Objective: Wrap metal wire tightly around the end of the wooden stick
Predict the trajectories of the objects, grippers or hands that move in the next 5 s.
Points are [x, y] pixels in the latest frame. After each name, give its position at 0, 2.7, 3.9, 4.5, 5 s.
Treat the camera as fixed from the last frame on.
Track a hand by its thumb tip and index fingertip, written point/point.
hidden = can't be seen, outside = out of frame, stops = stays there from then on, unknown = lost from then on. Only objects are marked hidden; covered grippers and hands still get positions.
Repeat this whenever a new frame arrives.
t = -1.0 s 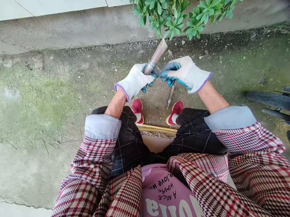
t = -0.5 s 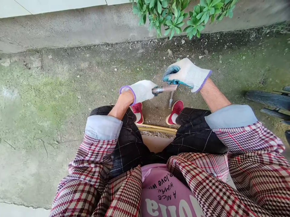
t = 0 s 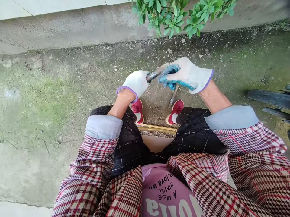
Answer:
wooden stick with wire coil: [153, 75] [158, 76] [135, 50] stops
thin metal wire: [159, 79] [165, 75] [157, 63] [157, 66] [158, 68]
left hand: [149, 82]/[149, 83] [158, 86]/[159, 82] [154, 61]/[155, 56] [152, 64]/[155, 60] [153, 64]/[156, 60]
right hand: [158, 83]/[163, 80] [163, 73]/[168, 74] [156, 73]/[164, 70] [159, 74]/[159, 74] [159, 73]/[161, 76]

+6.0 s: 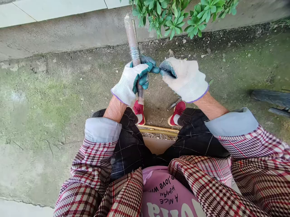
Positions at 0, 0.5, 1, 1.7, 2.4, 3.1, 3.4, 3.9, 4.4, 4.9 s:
left hand: [155, 71]/[153, 66] [152, 68]/[151, 67] [151, 68]/[151, 67] [154, 67]/[153, 67] [153, 67]/[150, 64] [153, 66]/[151, 65] [152, 63]/[148, 62] [153, 63]/[147, 61] [153, 64]/[153, 53] [153, 64]/[151, 63]
right hand: [157, 77]/[163, 75] [161, 77]/[160, 75] [160, 79]/[160, 77] [163, 74]/[165, 79] [158, 73]/[158, 75] [159, 77]/[159, 80] [160, 77]/[157, 80] [160, 75]/[155, 75] [156, 72]/[161, 79] [153, 74]/[159, 78]

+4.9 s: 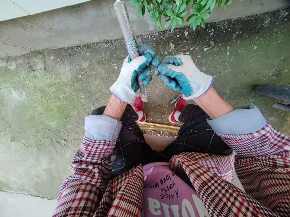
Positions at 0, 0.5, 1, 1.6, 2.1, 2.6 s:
left hand: [152, 57]/[150, 56] [153, 58]/[152, 50] [156, 60]/[152, 57] [155, 61]/[157, 48] [157, 61]/[153, 58] [158, 61]/[153, 58]
right hand: [153, 68]/[159, 73] [152, 68]/[158, 72] [150, 72]/[161, 74] [152, 75]/[164, 78] [153, 74]/[169, 73] [155, 72]/[164, 71]

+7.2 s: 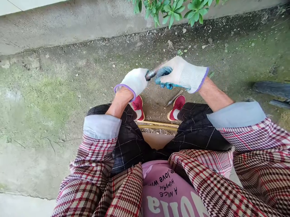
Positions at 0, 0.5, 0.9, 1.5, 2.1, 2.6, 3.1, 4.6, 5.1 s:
wooden stick with wire coil: [152, 74] [155, 69] [154, 82] [153, 73] [156, 69] [157, 85] [152, 72] [153, 67] [159, 81]
thin metal wire: [155, 78] [163, 70] [158, 79] [155, 78] [163, 70] [160, 78] [155, 79] [156, 74] [164, 72]
left hand: [147, 81]/[148, 81] [158, 80]/[161, 75] [149, 86]/[149, 85] [147, 79]/[148, 79] [161, 79]/[161, 73] [152, 88]/[152, 85] [151, 80]/[149, 77] [154, 77]/[153, 74] [153, 86]/[153, 84]
right hand: [156, 82]/[159, 83] [163, 69]/[165, 70] [160, 77]/[160, 78] [156, 81]/[156, 82] [163, 69]/[166, 70] [162, 74]/[164, 75] [152, 82]/[161, 82] [156, 76]/[161, 79] [168, 66]/[167, 68]

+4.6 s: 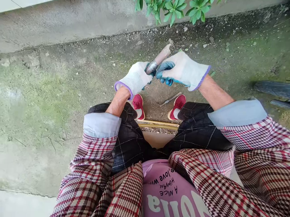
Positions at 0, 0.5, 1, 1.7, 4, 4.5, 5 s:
wooden stick with wire coil: [153, 66] [159, 80] [152, 71] [152, 67] [176, 97] [174, 102] [167, 109]
thin metal wire: [156, 73] [164, 71] [156, 76] [156, 74] hidden hidden hidden
left hand: [154, 76]/[153, 72] [153, 85]/[153, 82] [147, 77]/[148, 77] [148, 76]/[150, 75] [161, 100]/[161, 84] [158, 110]/[163, 97] [155, 104]/[148, 101]
right hand: [157, 75]/[161, 77] [168, 65]/[167, 66] [157, 79]/[158, 80] [158, 77]/[159, 79] [153, 76]/[166, 78] [161, 87]/[165, 85] [156, 103]/[158, 102]

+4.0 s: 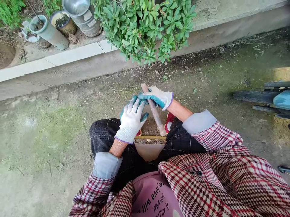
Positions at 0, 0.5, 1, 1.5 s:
wooden stick with wire coil: [153, 110] [152, 113] [148, 119] [149, 124]
left hand: [145, 113]/[143, 102] [143, 120]/[146, 110] [136, 115]/[133, 114] [138, 116]/[132, 110]
right hand: [135, 97]/[144, 97] [141, 103]/[142, 102] [138, 115]/[140, 114] [138, 119]/[140, 119]

